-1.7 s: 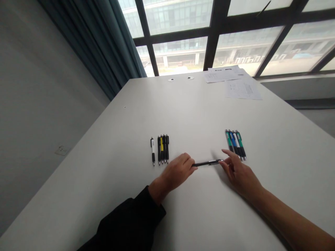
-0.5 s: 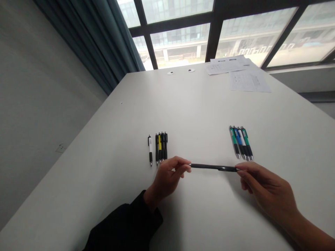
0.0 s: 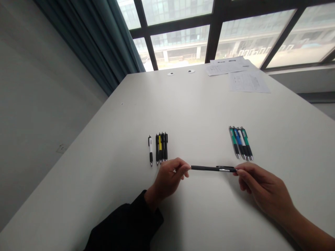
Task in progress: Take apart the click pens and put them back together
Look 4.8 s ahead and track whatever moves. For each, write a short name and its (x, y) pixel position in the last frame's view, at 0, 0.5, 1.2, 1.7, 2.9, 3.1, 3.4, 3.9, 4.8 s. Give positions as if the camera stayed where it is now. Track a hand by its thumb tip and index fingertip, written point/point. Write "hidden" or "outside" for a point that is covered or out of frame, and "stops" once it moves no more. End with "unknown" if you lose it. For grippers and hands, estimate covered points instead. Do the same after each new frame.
black click pen barrel: (213, 169) (211, 172) (212, 176) (203, 185) (211, 190) (210, 190) (209, 193) (205, 194) (210, 192)
left hand: (189, 164)/(187, 174) (188, 164)/(186, 178) (188, 165)/(181, 187) (192, 169)/(198, 169) (211, 194)/(210, 191) (213, 196)/(209, 193) (215, 199)/(206, 196) (215, 203)/(205, 196) (212, 197)/(210, 194)
right hand: (238, 171)/(235, 174) (236, 171)/(237, 185) (238, 173)/(244, 195) (217, 209)/(228, 219) (223, 192)/(221, 191) (220, 188)/(225, 197) (219, 193)/(219, 195) (221, 195)/(215, 197) (221, 193)/(219, 197)

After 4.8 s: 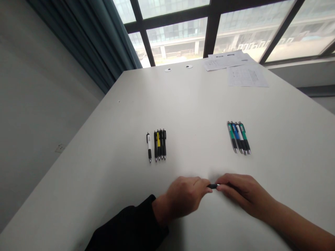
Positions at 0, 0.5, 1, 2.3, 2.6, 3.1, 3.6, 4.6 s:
silver pen tip cone: hidden hidden hidden hidden (227, 183) (218, 167) (222, 167) (222, 166)
left hand: (210, 191)/(209, 188) (211, 191)/(205, 190) (210, 191)/(206, 191) (208, 188)/(204, 191) (209, 189)/(208, 189) (209, 188)/(207, 188) (208, 187)/(206, 188) (206, 184)/(203, 185)
right hand: (219, 187)/(218, 191) (224, 186)/(220, 192) (225, 189)/(222, 195) (227, 186)/(222, 191) (225, 186)/(223, 183) (228, 171)/(219, 168) (228, 173)/(221, 167) (232, 165)/(230, 162)

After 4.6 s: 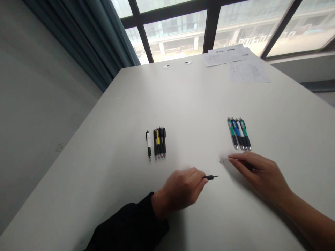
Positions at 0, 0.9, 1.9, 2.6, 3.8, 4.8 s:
black click pen barrel: (206, 178) (207, 181) (204, 174) (211, 180) (212, 177) (217, 178)
thin ink refill: (216, 176) (217, 181) (219, 167) (219, 166) (219, 165) (225, 158)
left hand: (206, 181)/(203, 182) (207, 184)/(205, 184) (196, 177)/(207, 172) (205, 181)/(210, 179) (191, 180)/(201, 176) (206, 188)/(207, 173)
right hand: (232, 161)/(230, 159) (228, 181)/(221, 182) (237, 169)/(233, 171) (235, 167)/(230, 169) (231, 181)/(228, 180) (239, 167)/(239, 170)

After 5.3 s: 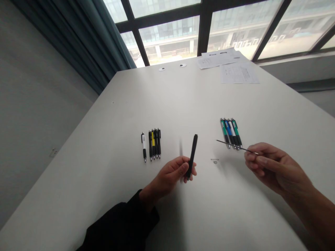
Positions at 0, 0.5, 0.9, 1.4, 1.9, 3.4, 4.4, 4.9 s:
black click pen barrel: (192, 157) (209, 178) (212, 182) (211, 174) (208, 177) (194, 161) (198, 163) (203, 168)
thin ink refill: (237, 146) (250, 159) (242, 163) (230, 166) hidden hidden hidden hidden
left hand: (190, 165)/(195, 168) (199, 180)/(203, 189) (199, 182)/(199, 195) (197, 177)/(198, 188) (202, 185)/(200, 184) (190, 166)/(189, 165) (189, 167)/(189, 164) (193, 171)/(193, 168)
right hand: (258, 159)/(253, 152) (258, 141)/(255, 147) (250, 145)/(249, 151) (232, 167)/(233, 167) (226, 171)/(230, 175) (221, 160)/(216, 157) (227, 165)/(222, 163) (223, 171)/(218, 168)

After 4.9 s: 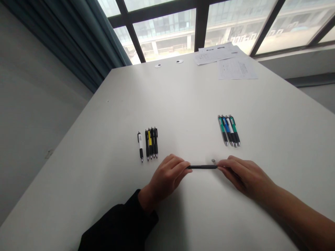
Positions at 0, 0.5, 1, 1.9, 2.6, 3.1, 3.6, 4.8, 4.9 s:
black click pen barrel: (200, 167) (197, 163) (198, 164) (200, 168) (201, 169) stops
silver pen tip cone: (214, 161) (215, 160) (218, 162) (218, 167) (221, 170) hidden hidden hidden hidden
left hand: (190, 171)/(191, 167) (189, 166)/(188, 164) (189, 167)/(189, 165) (191, 173)/(192, 170) (193, 171)/(192, 168) (195, 175)/(194, 172) (194, 178)/(197, 169) (205, 161)/(197, 141) (204, 162)/(197, 141)
right hand: (222, 170)/(216, 167) (219, 164)/(212, 158) (223, 165)/(220, 162) (224, 170)/(219, 169) (224, 170)/(223, 176) (220, 172)/(223, 177) (220, 172)/(231, 189) (211, 196)/(195, 178) (213, 195)/(195, 178)

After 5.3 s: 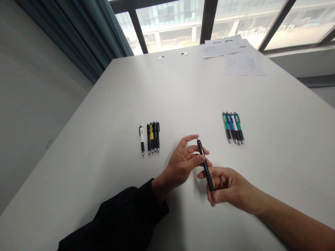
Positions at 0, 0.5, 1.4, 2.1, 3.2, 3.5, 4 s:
black click pen barrel: (205, 167) (206, 167) (206, 170) (217, 133) (224, 127) stops
left hand: (206, 158)/(198, 138) (206, 159)/(200, 137) (211, 167)/(202, 141) (203, 151)/(192, 139) (204, 152)/(197, 150) (202, 151)/(197, 150) (193, 153)/(190, 150)
right hand: (213, 201)/(199, 179) (215, 188)/(204, 183) (211, 185)/(204, 184) (221, 150)/(226, 159) (225, 143)/(229, 153) (225, 144)/(231, 154) (225, 145)/(232, 155)

